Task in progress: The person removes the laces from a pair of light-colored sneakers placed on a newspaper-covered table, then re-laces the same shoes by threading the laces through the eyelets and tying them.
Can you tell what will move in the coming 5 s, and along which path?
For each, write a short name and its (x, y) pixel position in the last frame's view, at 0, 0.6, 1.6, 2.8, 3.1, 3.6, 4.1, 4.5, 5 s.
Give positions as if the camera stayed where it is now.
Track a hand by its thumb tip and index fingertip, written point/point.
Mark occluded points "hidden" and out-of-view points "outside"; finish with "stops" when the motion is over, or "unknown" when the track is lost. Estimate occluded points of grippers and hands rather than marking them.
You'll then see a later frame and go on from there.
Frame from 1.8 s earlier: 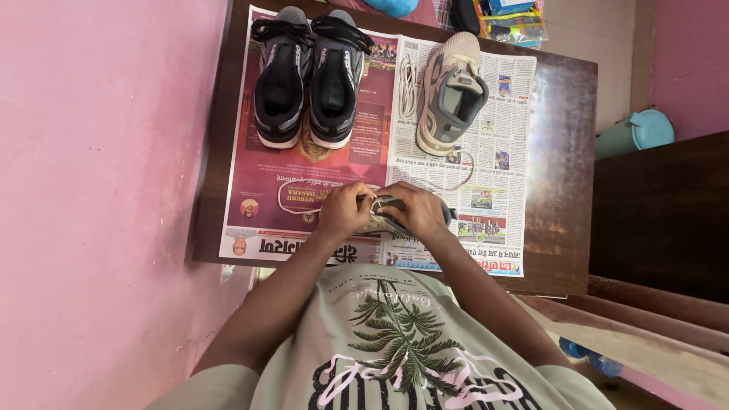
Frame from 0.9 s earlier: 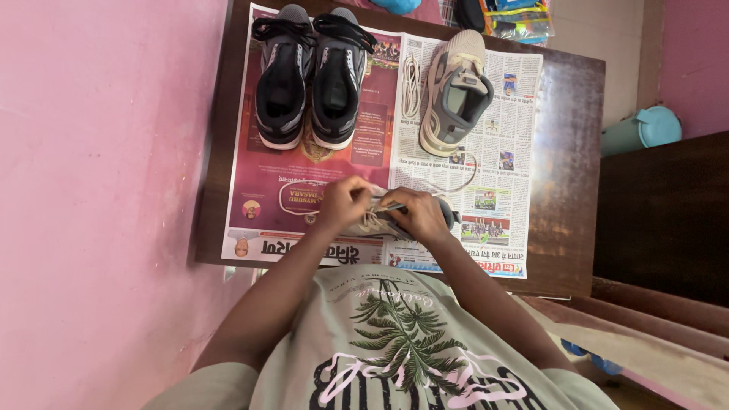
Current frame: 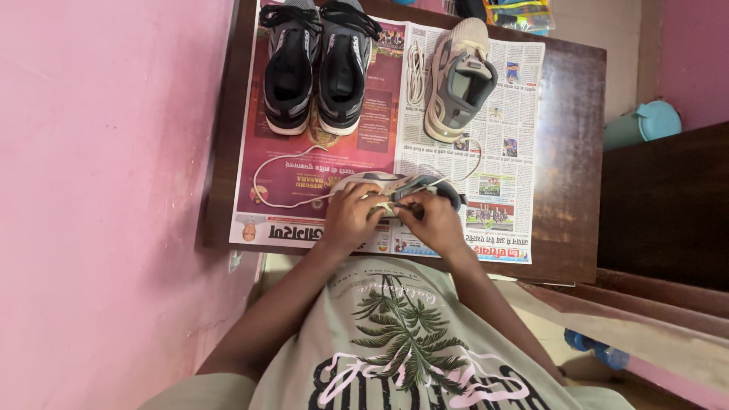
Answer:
cream and grey sneaker: (395, 197) (396, 198) (395, 200) (391, 200) (392, 198) (391, 199) (387, 196) (374, 193) (373, 196)
white shoelace: (382, 203) (377, 201) (371, 202) (356, 202) (374, 200) (354, 200) (322, 202) (296, 196) (331, 212)
left hand: (383, 211)/(385, 200) (367, 205)/(372, 201) (362, 201)/(360, 193) (323, 204)/(318, 200) (380, 216)/(376, 199) (314, 201)/(310, 203) (274, 202)/(262, 199) (360, 204)/(357, 199) (330, 229)/(327, 232)
right hand: (396, 211)/(404, 202) (393, 209)/(399, 204) (395, 208)/(400, 205) (393, 208)/(399, 204) (391, 208)/(398, 204) (392, 207)/(399, 204) (388, 206)/(394, 202) stops

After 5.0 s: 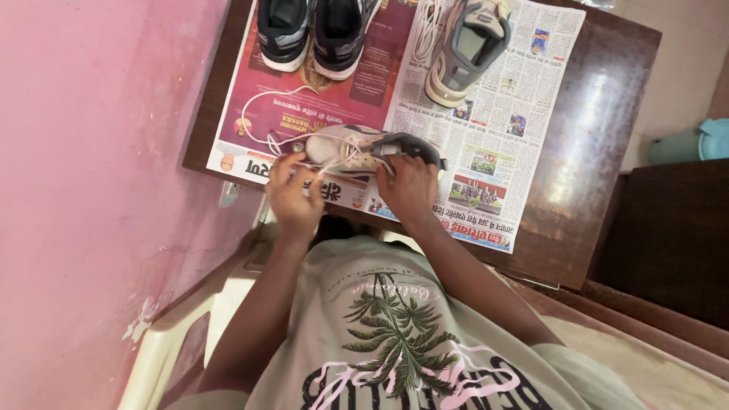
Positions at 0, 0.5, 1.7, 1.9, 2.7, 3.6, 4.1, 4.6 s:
cream and grey sneaker: (372, 153) (366, 150) (382, 158) (382, 158) (392, 154) (392, 163) (393, 157) (392, 173)
white shoelace: (325, 159) (274, 150) (348, 157) (373, 154) (383, 155) (383, 165) (368, 160) (420, 128)
left hand: (320, 177)/(316, 179) (239, 164)/(242, 164) (283, 144)/(277, 123) (325, 158)/(324, 150) (365, 150)/(359, 129) (378, 147)/(387, 140) (359, 178)/(352, 161) (426, 132)/(428, 120)
right hand: (379, 167)/(387, 166) (366, 173)/(376, 161) (451, 109)/(453, 92) (518, 97)/(525, 86) (380, 183)/(382, 171) (380, 195)/(379, 184) (382, 179)/(390, 156) (391, 157)/(398, 137)

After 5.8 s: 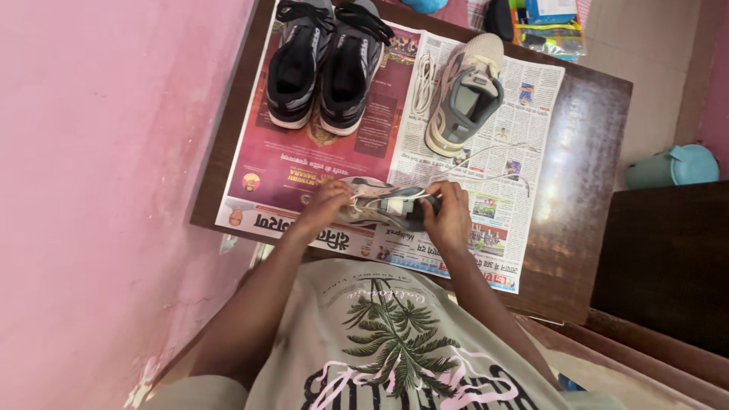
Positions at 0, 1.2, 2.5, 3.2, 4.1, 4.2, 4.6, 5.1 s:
white shoelace: (367, 202) (348, 191) (358, 200) (351, 194) (358, 194) (359, 193) (354, 189) (353, 199)
left hand: (351, 200)/(354, 200) (276, 174)/(280, 187) (352, 188)/(348, 184) (304, 158)/(302, 160) (353, 186)/(356, 178) (353, 182)/(353, 179) (346, 172)/(343, 172) (337, 186)/(337, 171)
right hand: (422, 200)/(432, 192) (422, 200)/(433, 196) (419, 197)/(431, 195) (418, 199)/(430, 197) (371, 197)/(363, 180) (366, 197)/(364, 183) (366, 196)/(368, 191) (398, 196)/(398, 191)

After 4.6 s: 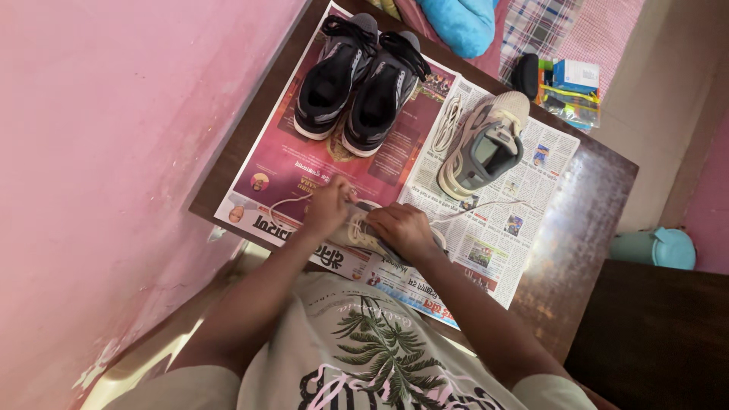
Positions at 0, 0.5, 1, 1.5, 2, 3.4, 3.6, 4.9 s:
white shoelace: (358, 211) (355, 222) (370, 223) (363, 228) (353, 225) (357, 224) (360, 225) (343, 222)
left hand: (353, 193)/(350, 192) (342, 206)/(346, 191) (359, 233)/(366, 225) (357, 233)/(358, 218) (335, 224)/(333, 212) (351, 233)/(350, 225) (359, 240)/(359, 229) (326, 223)/(322, 222)
right hand: (368, 222)/(372, 217) (400, 229)/(401, 224) (377, 239)/(379, 231) (381, 235)/(382, 232) (382, 235)/(383, 233) (380, 233)/(381, 229) stops

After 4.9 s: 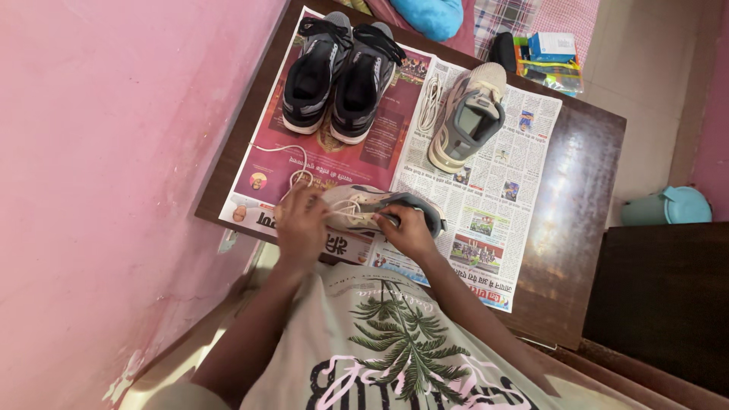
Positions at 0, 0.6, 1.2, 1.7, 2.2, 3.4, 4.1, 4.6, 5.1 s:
cream and grey sneaker: (378, 211) (379, 213) (388, 216) (390, 218) (395, 218) (390, 217) (388, 217) (392, 218) (390, 231)
white shoelace: (344, 208) (333, 210) (367, 198) (440, 199) (490, 207) (354, 210) (299, 215) (291, 227) (267, 214)
left hand: (327, 211)/(324, 211) (313, 196)/(303, 180) (379, 206)/(373, 201) (361, 167)/(359, 147) (371, 217)/(357, 216) (292, 186)/(296, 187) (205, 199)/(214, 208) (189, 228)/(196, 232) (227, 188)/(203, 160)
right hand: (376, 217)/(379, 216) (380, 218)/(382, 216) (378, 223)/(386, 206) (517, 177)/(498, 173) (564, 193)/(599, 174) (388, 235)/(403, 204) (383, 233)/(396, 206) (378, 239)/(394, 210) (369, 246)/(383, 220)

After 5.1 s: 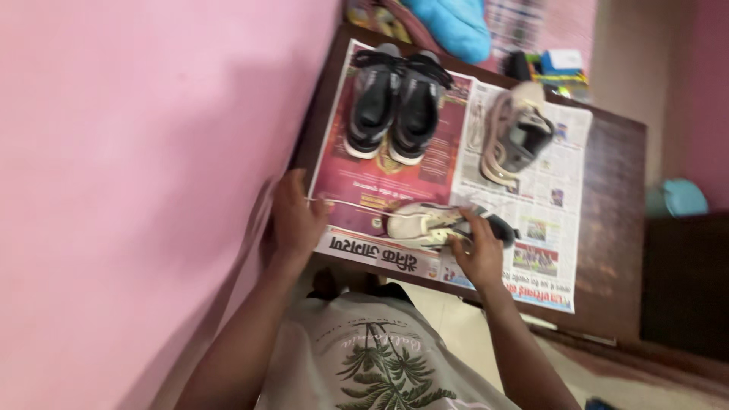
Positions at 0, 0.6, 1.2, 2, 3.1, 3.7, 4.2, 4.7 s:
cream and grey sneaker: (448, 228) (451, 223) (518, 240) (517, 250) stops
white shoelace: (359, 216) (370, 230) (306, 191) (481, 235) (410, 220) (400, 217) (402, 230) (373, 242)
left hand: (320, 196)/(300, 172) (386, 224)/(389, 219) (301, 184)/(301, 184) (473, 230)/(473, 228) (331, 180)/(324, 192) (357, 207)/(355, 173) (372, 220)/(359, 230) (307, 237)/(302, 233)
right hand: (450, 238)/(462, 211) (456, 242)/(467, 207) (525, 252)/(554, 225) (501, 246)/(487, 249) (500, 244)/(500, 247) (471, 251)/(462, 249) (475, 259)/(477, 264) (449, 260)/(448, 247)

